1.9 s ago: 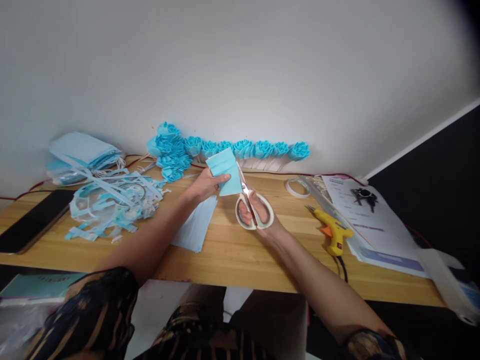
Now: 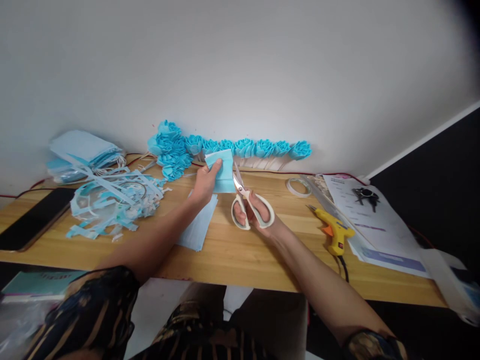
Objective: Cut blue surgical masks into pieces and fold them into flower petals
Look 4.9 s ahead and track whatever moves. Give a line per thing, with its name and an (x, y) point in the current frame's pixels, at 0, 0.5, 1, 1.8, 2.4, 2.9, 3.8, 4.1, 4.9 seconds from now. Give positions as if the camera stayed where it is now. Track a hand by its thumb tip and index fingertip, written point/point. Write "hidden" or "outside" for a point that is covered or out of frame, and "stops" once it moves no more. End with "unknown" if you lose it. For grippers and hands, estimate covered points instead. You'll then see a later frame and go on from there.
blue mask piece: (222, 171) (221, 173) (215, 168) (224, 174) (225, 175) (229, 177) stops
left hand: (222, 160)/(224, 165) (220, 159)/(222, 166) (215, 155)/(216, 160) (222, 162)/(222, 173) (222, 164)/(223, 175) (226, 166)/(225, 180) (229, 167)/(227, 179) stops

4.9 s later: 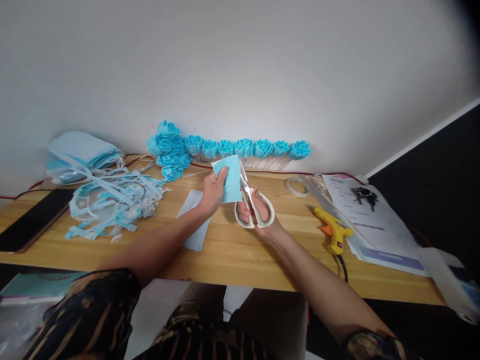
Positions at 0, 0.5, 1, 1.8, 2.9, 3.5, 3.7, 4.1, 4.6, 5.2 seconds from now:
white-handled scissors: (250, 197) (249, 196) (247, 197) (249, 197) (250, 197) (250, 197) (250, 197) (252, 195) (253, 195) (271, 184)
right hand: (255, 187)/(242, 194) (251, 189)/(246, 196) (251, 190)/(240, 198) (256, 187)/(241, 206) (257, 188)/(244, 198) (255, 189)/(243, 194) (255, 189)/(243, 197) (259, 185)/(245, 205) (260, 187)/(246, 199) (279, 176)/(264, 180)

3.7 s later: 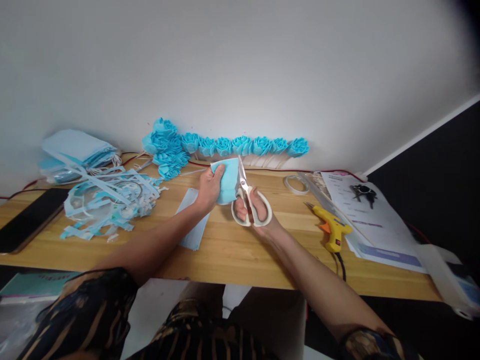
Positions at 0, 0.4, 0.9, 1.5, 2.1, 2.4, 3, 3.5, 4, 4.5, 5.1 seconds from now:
white-handled scissors: (247, 195) (249, 194) (250, 193) (268, 183) (271, 190) (291, 191) stops
blue mask piece: (227, 180) (228, 181) (228, 182) (226, 182) (230, 187) (236, 189) (239, 173) stops
left hand: (224, 164)/(223, 173) (226, 166)/(225, 175) (226, 168)/(226, 176) (223, 164)/(221, 174) (229, 169)/(225, 180) (236, 174)/(229, 185) (238, 174)/(234, 174) (236, 173)/(233, 175) (229, 165)/(221, 181) (229, 167)/(223, 171) (225, 164)/(222, 171)
right hand: (252, 187)/(240, 196) (256, 183)/(242, 204) (257, 185)/(244, 197) (276, 174)/(262, 178) (273, 193)/(273, 181) (263, 174)/(257, 169) (257, 170)/(258, 172) (258, 172)/(263, 182) (259, 171)/(264, 182) (256, 173)/(259, 177) (258, 172)/(261, 182)

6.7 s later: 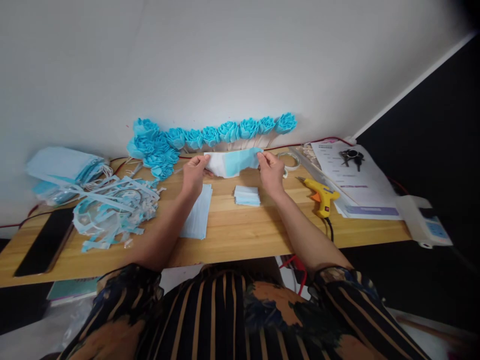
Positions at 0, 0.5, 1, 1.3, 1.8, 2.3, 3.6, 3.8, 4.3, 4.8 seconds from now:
blue mask piece: (216, 164) (195, 153) (232, 172) (216, 172) (221, 174) (228, 184) (230, 176) (231, 176) (235, 180) (233, 175)
blue mask piece: (243, 160) (251, 162) (233, 182) (219, 196) stops
left hand: (211, 153)/(208, 164) (198, 148)/(198, 158) (223, 161)/(237, 177) (215, 158)/(215, 164) (224, 168)/(226, 174) (216, 160)/(234, 173) (231, 174)/(230, 168) (230, 174)/(228, 176) (233, 181)/(232, 181) (231, 176)/(228, 178)
right hand: (258, 153)/(259, 163) (258, 155)/(258, 156) (239, 169)/(238, 167) (226, 185)/(221, 188) (229, 179)/(227, 180) (231, 176)/(229, 178) (237, 171)/(237, 172) (238, 170)/(238, 171) (238, 170)/(239, 173) (232, 176)/(230, 170)

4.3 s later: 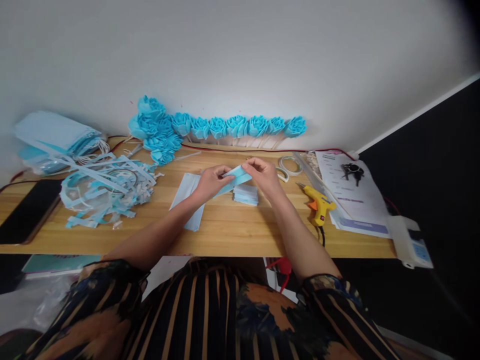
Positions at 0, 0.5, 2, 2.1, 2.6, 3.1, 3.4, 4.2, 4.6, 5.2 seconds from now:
blue mask piece: (237, 176) (236, 170) (231, 166) (232, 167) (229, 165) (235, 175) (237, 172) (235, 171) (231, 168) (232, 167)
left hand: (235, 177)/(233, 176) (234, 171)/(230, 173) (229, 164)/(224, 167) (230, 165)/(225, 168) (227, 162)/(224, 165) (237, 175)/(234, 173) (233, 173)/(230, 176) (233, 171)/(229, 172) (230, 165)/(222, 166) (232, 166)/(226, 167)
right hand: (242, 165)/(242, 170) (234, 171)/(233, 164) (233, 173)/(237, 171) (231, 174)/(234, 172) (233, 175)/(237, 173) (238, 167)/(238, 169) (242, 163)/(242, 165) (232, 173)/(233, 164) (237, 172)/(235, 159) (233, 172)/(232, 158)

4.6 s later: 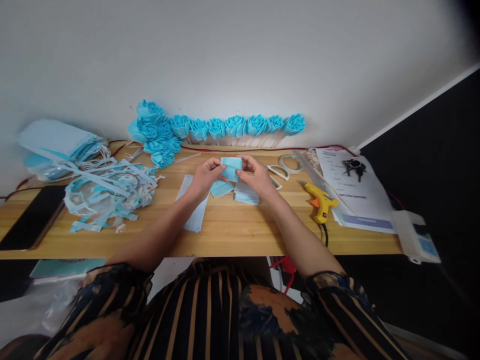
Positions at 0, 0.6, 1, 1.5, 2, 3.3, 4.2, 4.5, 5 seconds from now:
blue mask piece: (231, 168) (232, 167) (237, 178) (238, 178) (232, 178) (229, 168) (226, 167) (229, 168) (221, 163)
left hand: (229, 165)/(222, 167) (231, 166)/(226, 168) (238, 178)/(235, 174) (237, 178)/(237, 167) (233, 179)/(237, 163) (231, 168)/(231, 159) (231, 169)/(228, 165) (235, 173)/(232, 167) (223, 161)/(218, 161)
right hand: (237, 172)/(234, 159) (233, 172)/(232, 158) (236, 168)/(237, 172) (239, 165)/(240, 169) (233, 171)/(231, 175) (236, 172)/(233, 156) (233, 173)/(230, 158) (235, 171)/(231, 158) (269, 173)/(270, 169)

